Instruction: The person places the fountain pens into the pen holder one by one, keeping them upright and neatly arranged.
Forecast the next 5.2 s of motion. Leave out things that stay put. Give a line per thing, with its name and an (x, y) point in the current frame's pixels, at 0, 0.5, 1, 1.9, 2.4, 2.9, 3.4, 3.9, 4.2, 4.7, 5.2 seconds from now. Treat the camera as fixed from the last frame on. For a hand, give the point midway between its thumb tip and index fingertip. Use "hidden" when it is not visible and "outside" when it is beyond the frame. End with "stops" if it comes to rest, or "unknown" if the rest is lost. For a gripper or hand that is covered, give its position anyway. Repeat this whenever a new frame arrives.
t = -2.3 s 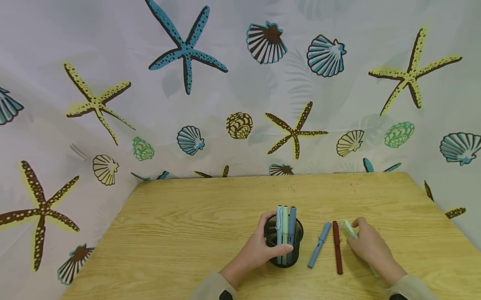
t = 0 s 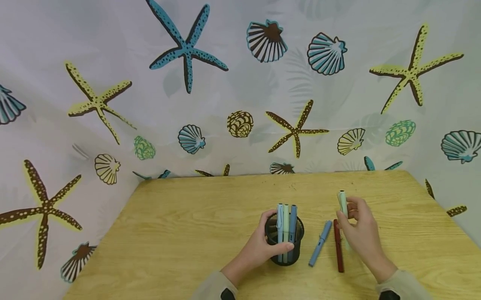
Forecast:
pale green fountain pen: (344, 211) (336, 207) (323, 201) (302, 207) (296, 229) stops
right hand: (318, 199) (312, 193) (300, 188) (283, 192) (281, 197) (284, 200) (292, 199) (297, 201) (300, 203) (308, 204) (311, 210)

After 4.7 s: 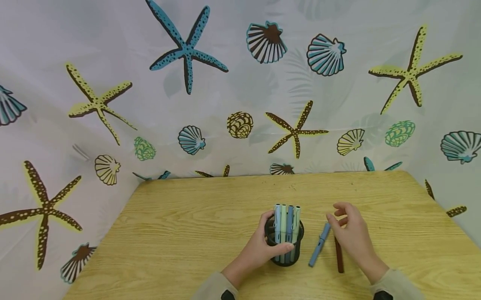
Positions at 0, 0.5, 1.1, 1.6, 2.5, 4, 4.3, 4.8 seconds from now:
dark red fountain pen: (339, 251) (339, 251) (341, 249) (342, 250) (345, 251) (336, 231) (332, 225) (326, 215)
right hand: (308, 204) (311, 211) (314, 220) (314, 225) (317, 224) (311, 206) (310, 204) (308, 199)

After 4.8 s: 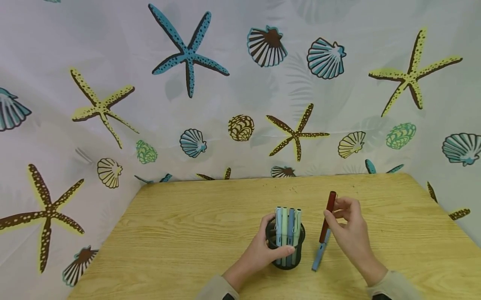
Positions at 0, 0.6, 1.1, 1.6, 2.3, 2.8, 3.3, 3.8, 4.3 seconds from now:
dark red fountain pen: (327, 217) (316, 206) (304, 219) (297, 237) stops
right hand: (309, 201) (301, 192) (289, 201) (286, 204) (293, 201) (295, 202) (304, 201) (307, 206) (308, 211)

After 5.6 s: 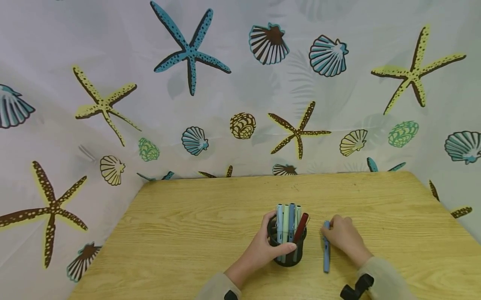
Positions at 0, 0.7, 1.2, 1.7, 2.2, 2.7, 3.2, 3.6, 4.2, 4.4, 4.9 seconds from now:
blue fountain pen: (327, 247) (338, 251) (337, 248) (334, 242) (329, 232) (327, 221) (321, 213) (306, 211) (290, 223) (287, 230) (287, 229)
right hand: (306, 222) (306, 222) (305, 216) (305, 210) (305, 202) (308, 195) (305, 189) (292, 190) (274, 198) stops

